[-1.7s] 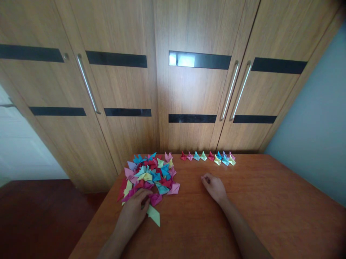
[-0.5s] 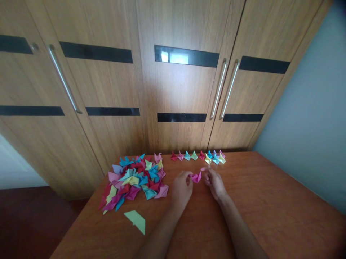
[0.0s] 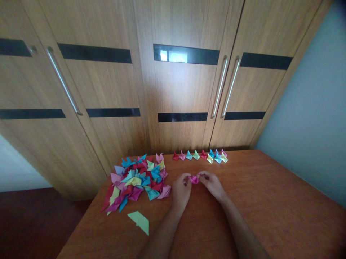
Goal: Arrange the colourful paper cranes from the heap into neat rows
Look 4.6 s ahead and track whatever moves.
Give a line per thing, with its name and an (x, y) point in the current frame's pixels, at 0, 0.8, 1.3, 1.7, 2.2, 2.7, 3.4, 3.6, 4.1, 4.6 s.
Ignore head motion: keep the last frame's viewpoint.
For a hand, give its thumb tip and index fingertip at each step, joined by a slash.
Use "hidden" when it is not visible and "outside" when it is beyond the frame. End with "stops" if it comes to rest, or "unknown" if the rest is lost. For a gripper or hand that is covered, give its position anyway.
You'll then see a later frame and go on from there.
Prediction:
magenta paper crane: (195, 180) (203, 159) stops
light pink paper crane: (165, 192) (165, 192) (165, 192) (165, 192) (165, 192) (165, 192) (168, 193) (165, 188) (164, 185) (167, 195)
left hand: (189, 180)/(192, 176) (192, 183)/(196, 180) (192, 183)/(196, 180) (191, 182)/(195, 180) (190, 183)/(196, 180) (163, 196)/(167, 191) (159, 198)/(163, 196) (157, 195)/(160, 192) (159, 194)/(161, 192) (161, 196)/(165, 192)
right hand: (198, 176)/(197, 178) (203, 161)/(207, 163) (203, 162)/(206, 163) (203, 170)/(203, 171) (195, 177)/(193, 181) (194, 178)/(193, 183) stops

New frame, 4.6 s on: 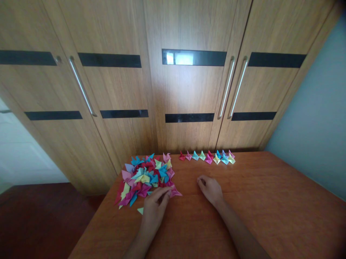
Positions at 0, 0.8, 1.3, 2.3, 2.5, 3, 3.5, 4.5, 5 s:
light pink paper crane: (174, 192) (197, 168) (202, 161) stops
left hand: (169, 193)/(172, 189) (191, 170)/(192, 169) (204, 163)/(203, 165) (203, 163)/(204, 165) (202, 164)/(205, 165) (203, 163)/(204, 162) (203, 162)/(204, 164) (158, 184)/(161, 180) (145, 186)/(144, 181)

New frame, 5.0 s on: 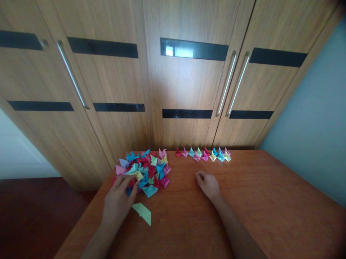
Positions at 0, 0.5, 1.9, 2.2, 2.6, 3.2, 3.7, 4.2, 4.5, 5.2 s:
blue paper crane: (143, 183) (143, 181) (192, 158) stops
red paper crane: (157, 183) (157, 183) (157, 183) (157, 183) (157, 183) (157, 183) (160, 181) (178, 167) (184, 158) (184, 157)
left hand: (138, 182)/(138, 178) (139, 184)/(138, 181) (191, 160)/(192, 162) (191, 160)/(193, 160) (177, 169)/(179, 168) (153, 180)/(159, 181) (157, 179)/(159, 180) (177, 168)/(178, 168) (185, 160)/(185, 161) (185, 160)/(186, 160)

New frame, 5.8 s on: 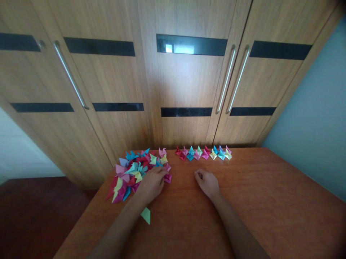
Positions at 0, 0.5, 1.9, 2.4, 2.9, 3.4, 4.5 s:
deep pink paper crane: (168, 178) (170, 179) (177, 158) stops
pink paper crane: (168, 168) (168, 168) hidden hidden hidden (179, 174) (181, 164)
left hand: (163, 178)/(170, 174) (170, 181)/(171, 183) (175, 159)/(177, 161) (175, 158)/(175, 158) (172, 172)/(171, 172) (177, 178)/(179, 177) (180, 166)/(181, 164)

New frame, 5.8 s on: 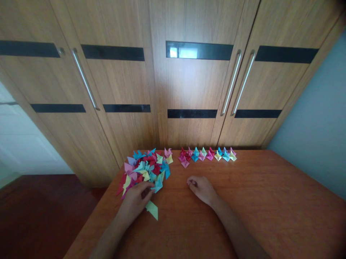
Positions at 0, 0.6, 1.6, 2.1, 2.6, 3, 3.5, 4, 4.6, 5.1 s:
light teal paper crane: (158, 185) (194, 180) (194, 162) stops
magenta paper crane: (130, 190) (130, 190) (130, 190) (130, 190) (129, 190) (128, 191) (129, 192) (132, 186) (196, 177) (201, 165)
left hand: (153, 191)/(155, 189) (189, 183)/(193, 183) (193, 165)/(194, 166) (193, 167)/(194, 166) (150, 182)/(152, 178) (126, 195)/(127, 192) (123, 199)/(125, 194) (128, 193)/(127, 190) (194, 184)/(198, 186) (203, 169)/(204, 172)
right hand: (190, 183)/(188, 185) (197, 171)/(195, 174) (205, 169)/(202, 171) (205, 170)/(202, 171) (205, 171)/(201, 172) (205, 172)/(201, 174) (205, 172)/(201, 174) (204, 172)/(201, 173) (201, 169)/(197, 171) (214, 164)/(211, 164)

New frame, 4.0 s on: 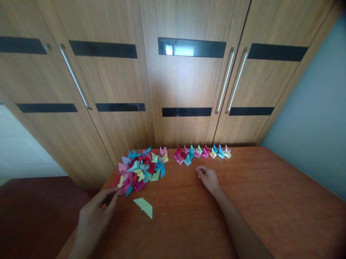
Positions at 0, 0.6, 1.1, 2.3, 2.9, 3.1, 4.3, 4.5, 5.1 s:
magenta paper crane: (126, 186) (191, 175) (196, 163) stops
magenta paper crane: (139, 186) (139, 186) (139, 186) (139, 186) (139, 186) (139, 186) (147, 184) (167, 181) (191, 182)
left hand: (121, 194)/(120, 190) (188, 182)/(192, 184) (198, 167)/(199, 170) (194, 172)/(196, 171) (133, 182)/(135, 178) (131, 186)/(133, 182) (138, 185)/(140, 182) (156, 181)/(159, 180) (187, 185)/(192, 185)
right hand: (199, 170)/(196, 171) (195, 167)/(192, 170) (209, 162)/(206, 162) (205, 166)/(202, 166) (200, 172)/(197, 172) (200, 172)/(197, 172) (197, 172)/(195, 174) (190, 174)/(188, 174) (194, 173)/(194, 176)

